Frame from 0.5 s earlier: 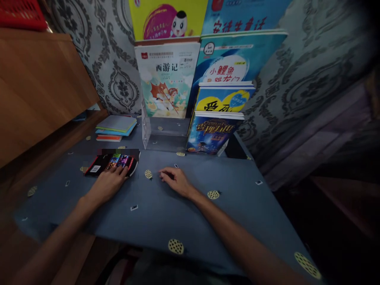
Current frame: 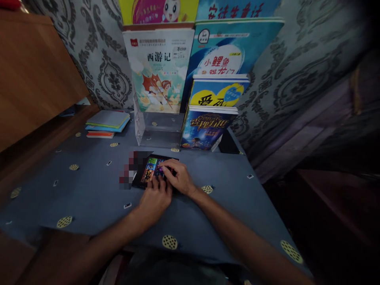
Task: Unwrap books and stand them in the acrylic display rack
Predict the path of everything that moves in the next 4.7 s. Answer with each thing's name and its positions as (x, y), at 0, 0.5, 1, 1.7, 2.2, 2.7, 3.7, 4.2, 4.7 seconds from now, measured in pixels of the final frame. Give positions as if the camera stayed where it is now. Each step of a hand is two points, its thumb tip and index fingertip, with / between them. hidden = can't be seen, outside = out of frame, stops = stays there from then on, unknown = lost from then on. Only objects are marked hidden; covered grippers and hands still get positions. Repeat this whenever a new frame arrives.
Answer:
red and black folk culture book: (151, 171) (159, 173) (157, 173) (159, 174) (158, 167) stops
left hand: (164, 190)/(167, 180) (149, 166)/(154, 160) (145, 162)/(150, 157) (146, 162)/(149, 157) (144, 158)/(147, 154) (143, 158)/(147, 153) (128, 150)/(133, 150) (137, 158)/(142, 155) (137, 159)/(141, 156)
right hand: (163, 167)/(157, 168) (165, 170)/(158, 167) (150, 175)/(148, 164) (179, 175)/(175, 165) (175, 166)/(171, 158) (182, 180)/(174, 175) (138, 164)/(132, 160) (142, 163)/(138, 158) (177, 164)/(171, 158)

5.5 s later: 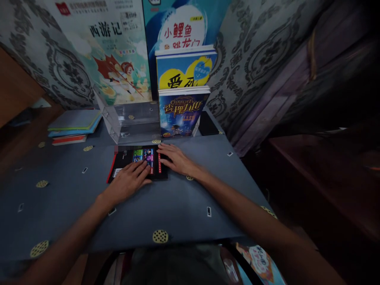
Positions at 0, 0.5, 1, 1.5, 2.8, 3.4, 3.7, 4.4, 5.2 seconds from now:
red and black folk culture book: (138, 165) (138, 164) (139, 165) (137, 161) (142, 169) (145, 172) stops
left hand: (150, 181)/(152, 169) (151, 181)/(152, 169) (150, 183)/(151, 168) (144, 176)/(146, 170) (122, 151)/(124, 152) (127, 159)/(130, 153) (128, 160)/(131, 154) (128, 160)/(131, 155) (139, 159)/(141, 154)
right hand: (159, 161)/(154, 152) (157, 161)/(156, 146) (161, 154)/(155, 146) (160, 154)/(155, 149) (156, 162)/(159, 167) (152, 163)/(160, 169) (159, 156)/(163, 163) (156, 153)/(150, 149) (154, 198)/(148, 161)

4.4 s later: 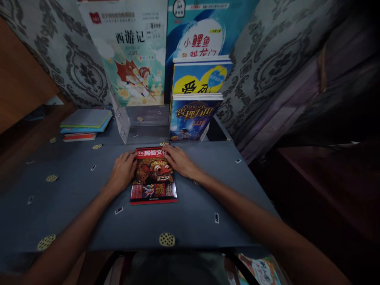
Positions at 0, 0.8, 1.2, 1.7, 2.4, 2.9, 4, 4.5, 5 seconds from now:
red and black folk culture book: (154, 174) (154, 173) (153, 174) (154, 171) (154, 173) (153, 173) (151, 173) (152, 176) (146, 169)
left hand: (136, 160)/(139, 155) (147, 160)/(149, 155) (147, 160)/(149, 154) (168, 204)/(180, 196) (141, 166)/(141, 154) (139, 163)/(142, 156) (131, 164)/(139, 160) unknown
right hand: (164, 155)/(158, 151) (161, 200)/(156, 162) (163, 154)/(162, 142) (164, 154)/(160, 146) (163, 180)/(164, 167) (165, 174)/(165, 163) (170, 177)/(165, 175) (170, 181)/(165, 181) (162, 175)/(155, 174)

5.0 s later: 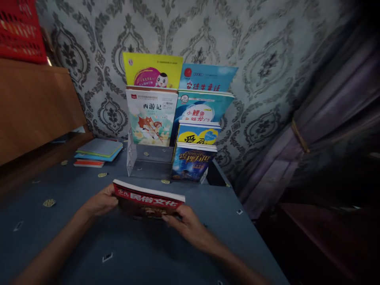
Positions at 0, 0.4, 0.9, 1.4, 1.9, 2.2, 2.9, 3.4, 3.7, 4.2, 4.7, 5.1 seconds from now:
red and black folk culture book: (147, 206) (139, 183) (135, 172) (145, 182) (146, 137) (149, 133) (147, 141) stops
right hand: (162, 215)/(155, 213) (154, 189)/(150, 191) (151, 166)/(146, 160) (160, 177)/(158, 179) (171, 139)/(166, 139) (173, 133)/(167, 128) (165, 140)/(161, 135) (161, 143)/(162, 127) (160, 146)/(160, 133) (159, 146)/(161, 133) (158, 147)/(163, 137) (158, 146)/(160, 136)

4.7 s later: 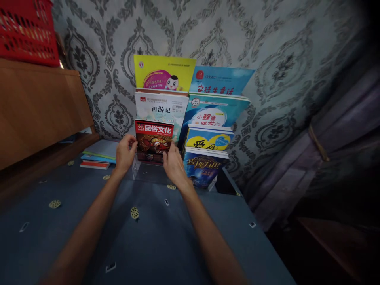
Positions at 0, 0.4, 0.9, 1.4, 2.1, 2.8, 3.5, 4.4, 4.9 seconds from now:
left hand: (136, 142)/(137, 143) (136, 142)/(139, 140) (137, 141)/(140, 137) (139, 142)/(141, 135) (136, 140)/(139, 135) (137, 140)/(139, 133) (137, 141)/(138, 132) (129, 140)/(133, 138) (136, 137)/(137, 140)
right hand: (165, 152)/(170, 141) (166, 151)/(168, 140) (167, 150)/(168, 141) (167, 151)/(168, 142) (166, 151)/(168, 141) (166, 151)/(167, 143) (166, 150)/(169, 138) (169, 145)/(165, 139) (170, 145)/(170, 132)

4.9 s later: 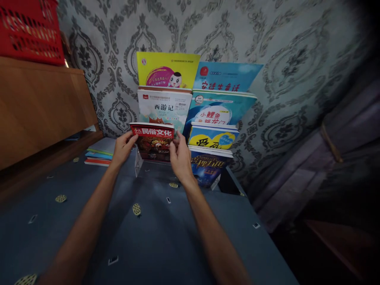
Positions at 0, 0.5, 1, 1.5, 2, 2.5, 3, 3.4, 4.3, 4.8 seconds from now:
thin grey booklet: (104, 146) (104, 146) (104, 146) (104, 146) (104, 146) (104, 146) (104, 146) (111, 147) (107, 151) (97, 177)
left hand: (139, 135)/(140, 138) (141, 132)/(141, 135) (142, 131)/(140, 122) (143, 133)/(142, 123) (143, 134)/(141, 124) (143, 134)/(141, 124) (134, 135)/(132, 125) (122, 150)/(117, 146) (111, 163)/(112, 162) (106, 193)/(108, 194)
right hand: (172, 143)/(173, 130) (170, 145)/(173, 132) (170, 146)/(176, 130) (168, 147)/(177, 133) (168, 147)/(175, 133) (168, 147)/(175, 132) (168, 145)/(175, 131) (168, 143)/(174, 127) (166, 143)/(172, 125) (157, 152)/(150, 143)

